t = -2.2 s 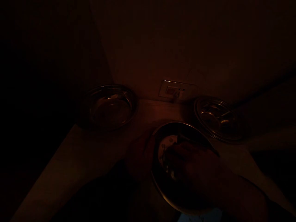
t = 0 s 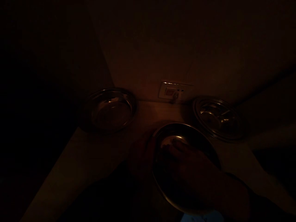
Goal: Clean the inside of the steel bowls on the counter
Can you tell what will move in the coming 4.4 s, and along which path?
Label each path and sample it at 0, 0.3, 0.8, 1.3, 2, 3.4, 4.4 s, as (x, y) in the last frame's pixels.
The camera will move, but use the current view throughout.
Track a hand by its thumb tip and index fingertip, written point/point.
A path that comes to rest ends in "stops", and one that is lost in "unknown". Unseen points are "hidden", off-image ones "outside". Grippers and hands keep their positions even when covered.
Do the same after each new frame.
dark cleaning cloth: (167, 160) (172, 149) (170, 151) (170, 151) (176, 147) (169, 151) (171, 154)
right hand: (168, 166)/(159, 159) (174, 151)/(167, 141) (172, 153)/(163, 141) (171, 154)/(163, 142) (180, 149)/(169, 140) (171, 150)/(162, 140) (170, 149)/(164, 144)

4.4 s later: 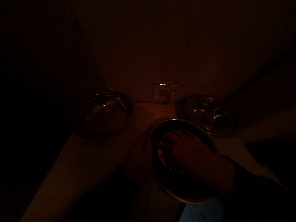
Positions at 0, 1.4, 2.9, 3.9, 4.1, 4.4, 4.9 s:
deep round steel bowl: (184, 161) (183, 157) (179, 153) (173, 141) (172, 142) (172, 143) (173, 146)
dark cleaning cloth: (168, 154) (167, 152) (169, 150) (160, 134) (163, 145) (164, 146) (167, 149)
left hand: (150, 136)/(155, 127) (149, 136)/(153, 126) (146, 134)/(148, 125) (138, 126)/(143, 119) (138, 127)/(143, 120) (138, 126)/(142, 120) (140, 127)/(144, 121)
right hand: (167, 149)/(161, 144) (165, 149)/(158, 143) (178, 154)/(161, 146) (167, 139)/(159, 122) (170, 141)/(162, 123) (169, 144)/(164, 124) (176, 142)/(165, 126)

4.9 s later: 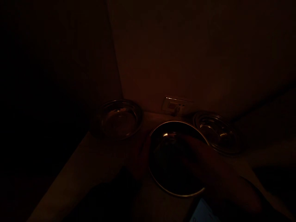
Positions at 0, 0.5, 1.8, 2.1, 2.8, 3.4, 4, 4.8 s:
deep round steel bowl: (179, 158) (176, 156) (180, 153) (180, 153) (179, 155) (175, 157) (173, 155) (175, 156)
dark cleaning cloth: (172, 160) (178, 154) (167, 149) (168, 142) (197, 132) (174, 138) (157, 159) (175, 169)
left hand: (148, 135)/(153, 130) (151, 140)/(148, 129) (158, 142)/(152, 140) unknown
right hand: (181, 154)/(172, 137) (190, 140)/(187, 121) (188, 151)/(176, 138) (172, 166)/(159, 153) (204, 131)/(196, 114) (181, 145)/(170, 132) (158, 167)/(143, 157) (186, 169)/(167, 166)

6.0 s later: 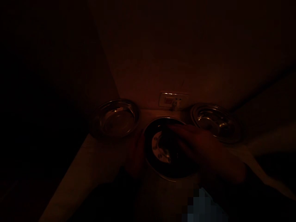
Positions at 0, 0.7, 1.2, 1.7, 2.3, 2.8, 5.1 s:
dark cleaning cloth: (169, 143) (164, 145) (164, 144) (164, 145) (164, 145) (164, 145) (168, 146)
left hand: (143, 132)/(148, 128) (143, 133)/(148, 130) (143, 133)/(149, 130) (144, 132)/(150, 129) (144, 133)/(150, 130) (143, 133)/(148, 132) (151, 131)/(146, 124)
right hand: (178, 136)/(167, 125) (167, 149)/(161, 140) (166, 149)/(160, 141) (166, 150)/(158, 142) (166, 151)/(159, 142) (165, 151)/(158, 142) (168, 152)/(165, 141)

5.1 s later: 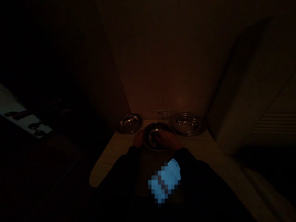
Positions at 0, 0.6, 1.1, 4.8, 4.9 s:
dark cleaning cloth: (155, 136) (155, 136) (155, 133) (147, 136) (147, 135)
left hand: (146, 128)/(145, 126) (145, 128)/(150, 128) (144, 125)/(150, 123) (140, 124)/(146, 125) (140, 124)/(146, 125)
right hand: (154, 139)/(154, 134) (155, 135)/(154, 132) (155, 133)/(154, 129) (149, 139)/(144, 135) (149, 139)/(144, 134)

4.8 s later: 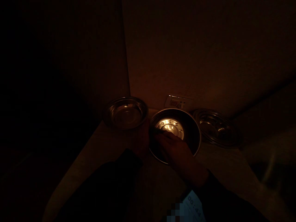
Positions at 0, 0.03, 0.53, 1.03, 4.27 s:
dark cleaning cloth: (157, 139) (157, 138) (155, 141) (159, 149) (161, 151)
left hand: (147, 119)/(155, 121) (147, 118)/(155, 120) (145, 119)/(153, 119) (145, 120)/(154, 122) (144, 122)/(149, 125)
right hand: (160, 145)/(152, 136) (160, 144)/(152, 135) (159, 149)/(150, 140) (165, 156)/(156, 152) (164, 164)/(155, 161)

